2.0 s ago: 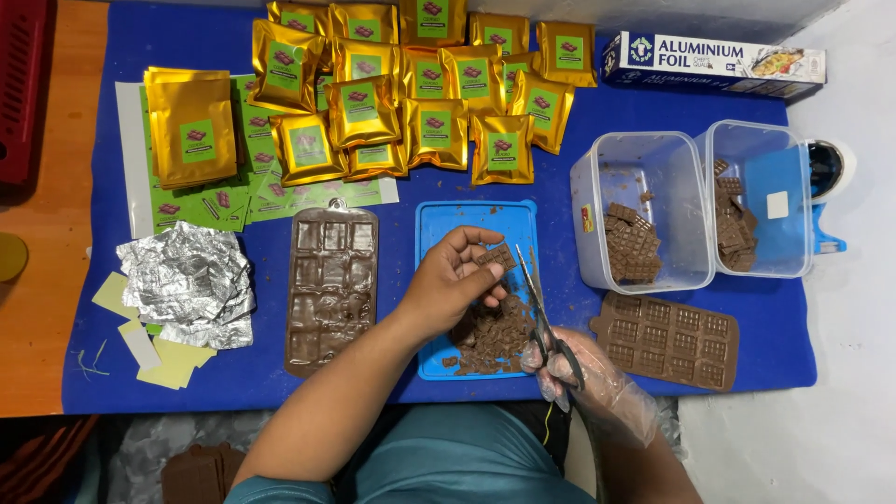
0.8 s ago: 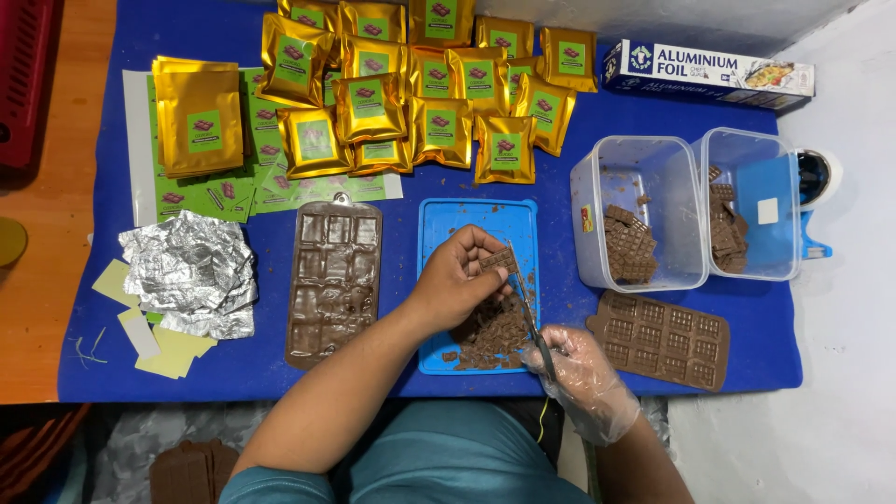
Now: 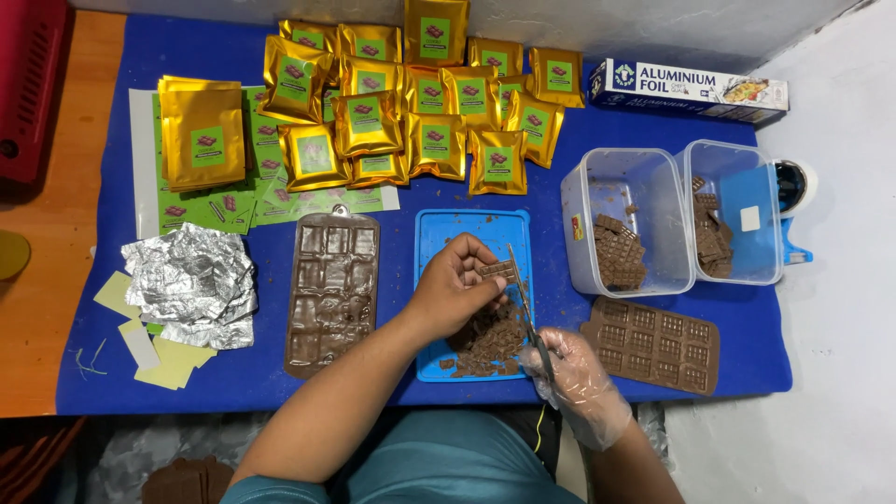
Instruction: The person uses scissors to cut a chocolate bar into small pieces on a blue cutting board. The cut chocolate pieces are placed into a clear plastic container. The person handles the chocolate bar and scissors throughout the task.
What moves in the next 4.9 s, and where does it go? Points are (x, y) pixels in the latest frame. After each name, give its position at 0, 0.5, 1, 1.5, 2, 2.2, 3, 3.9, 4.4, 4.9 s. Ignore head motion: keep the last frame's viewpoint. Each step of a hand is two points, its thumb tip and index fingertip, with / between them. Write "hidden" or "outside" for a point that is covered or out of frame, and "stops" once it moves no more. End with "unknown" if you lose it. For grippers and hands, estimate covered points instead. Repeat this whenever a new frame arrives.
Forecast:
left hand: (499, 283)/(496, 263) (492, 264)/(504, 236) (492, 266)/(495, 231) (492, 266)/(495, 234) (494, 269)/(495, 236) (495, 269)/(497, 237) (495, 269)/(490, 241) (487, 262)/(499, 240) (492, 267)/(492, 243) (494, 270)/(495, 246)

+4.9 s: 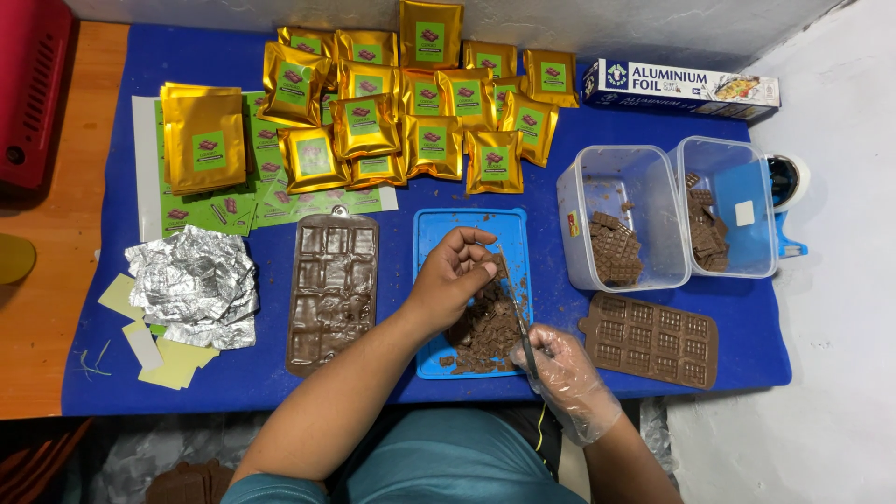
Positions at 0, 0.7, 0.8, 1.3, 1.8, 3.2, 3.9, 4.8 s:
left hand: (491, 267)/(492, 243) (493, 268)/(488, 260) (491, 267)/(488, 258) (478, 255)/(483, 258) (481, 254)/(473, 228) (492, 269)/(486, 241) (490, 271)/(488, 247) (480, 256)/(473, 241)
right hand: (511, 347)/(537, 361) (513, 349)/(536, 363) (517, 349)/(541, 358) (520, 354)/(538, 363) (523, 349)/(540, 363) (510, 351)/(533, 363) (519, 341)/(540, 357) (536, 352)/(558, 359)

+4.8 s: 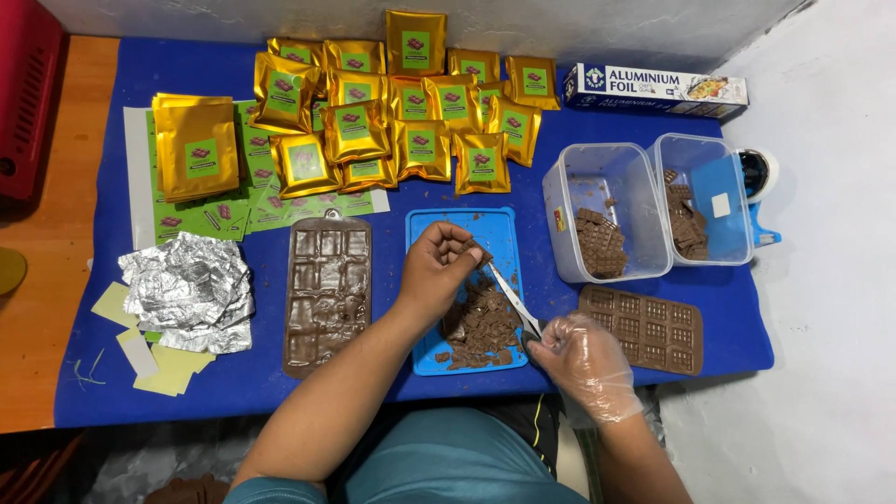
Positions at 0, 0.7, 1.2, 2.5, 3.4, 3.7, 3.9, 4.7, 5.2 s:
small chocolate bar: (476, 253) (508, 291) hidden hidden hidden hidden hidden hidden hidden
left hand: (473, 253)/(466, 239) (504, 289)/(512, 283) (483, 267)/(491, 258) (484, 261)/(481, 246) (479, 260)/(487, 230) (493, 261)/(495, 231) (487, 266)/(490, 221) (442, 290)/(450, 274) (449, 301)/(445, 279)
right hand: (530, 345)/(552, 351) (507, 298)/(507, 278) (617, 249)/(618, 240) (563, 341)/(561, 338) (674, 346)/(706, 349) (674, 348)/(710, 353) (668, 354)/(697, 361) (701, 351)/(738, 345) (548, 356)/(562, 344)

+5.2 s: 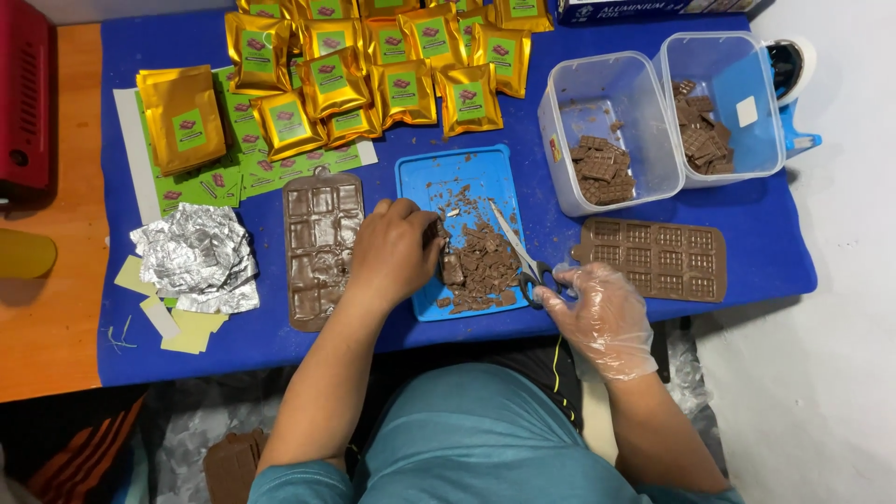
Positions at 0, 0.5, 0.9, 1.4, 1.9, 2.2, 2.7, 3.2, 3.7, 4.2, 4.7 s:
black-handled scissors: (522, 256) (522, 265) (524, 273) (518, 271) (510, 272) (503, 269) (505, 274) (507, 273) (518, 269) (510, 274) (510, 274)
small chocolate bar: hidden (432, 231) (458, 200) (457, 207) (457, 212) (456, 212) (457, 214) (464, 219) stops
left hand: (437, 245)/(432, 222) (442, 232)/(443, 219) (454, 187)/(463, 180) (453, 195)/(447, 200) (451, 199)/(444, 204) (452, 201)/(446, 203) (456, 203)/(450, 206) (463, 211)/(455, 211) stops
right hand: (545, 292)/(560, 278) (534, 296)/(551, 294) (537, 306)/(554, 304) (525, 303)/(525, 310) (513, 306)/(520, 303) (507, 301)/(509, 304) (506, 307)/(527, 301) (500, 299)/(523, 303) (518, 297)/(527, 295) (501, 298)/(526, 301) (503, 303)/(527, 300)

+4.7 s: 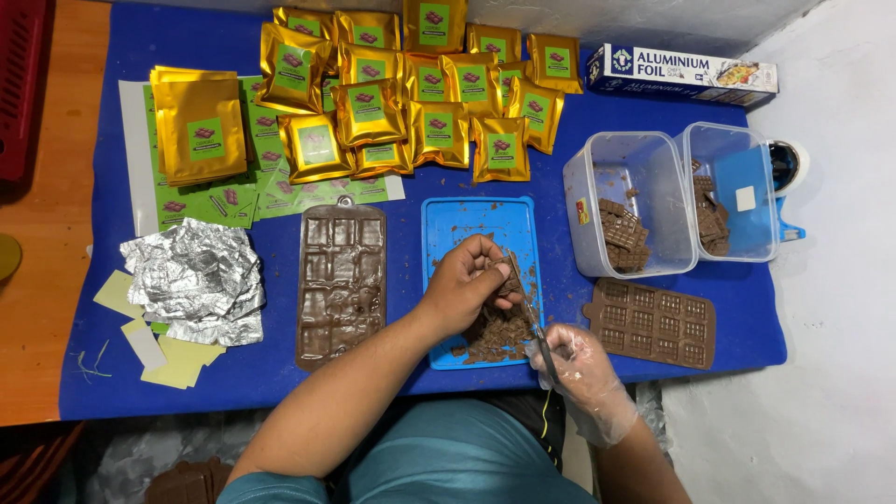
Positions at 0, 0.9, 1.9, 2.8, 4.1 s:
right hand: (528, 359)/(553, 359) (531, 349)/(552, 356) (522, 349)/(546, 357) (523, 348)/(545, 358) (539, 358)/(534, 361)

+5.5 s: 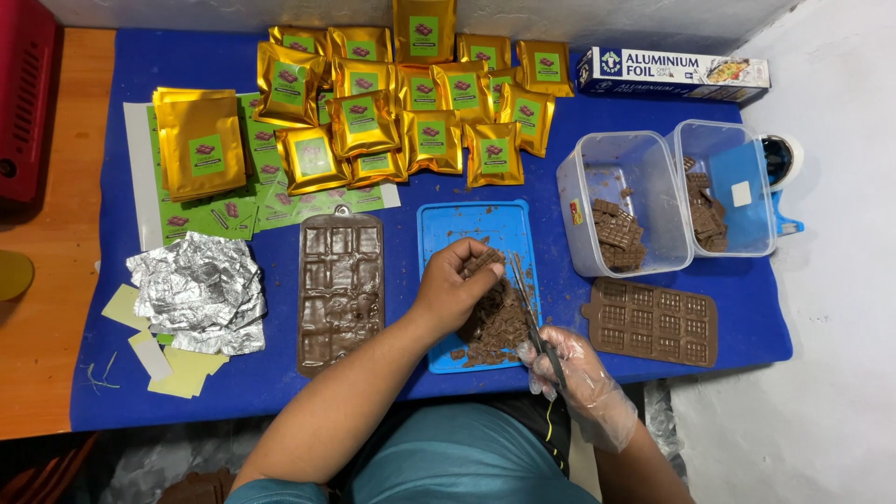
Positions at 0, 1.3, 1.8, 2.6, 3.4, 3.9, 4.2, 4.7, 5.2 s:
left hand: (499, 268)/(493, 269) (508, 273)/(487, 288) (509, 275)/(493, 289) (494, 261)/(502, 266) (503, 271)/(502, 280) (505, 273)/(502, 283) (508, 277)/(498, 290) (498, 266)/(493, 267) (495, 268)/(499, 271)
right hand: (536, 364)/(534, 361) (520, 354)/(543, 362) (523, 357)/(538, 362) (541, 363)/(553, 356) (522, 352)/(534, 364) (518, 356)/(540, 365) (520, 360)/(539, 365) (528, 349)/(545, 361) (524, 352)/(538, 361)

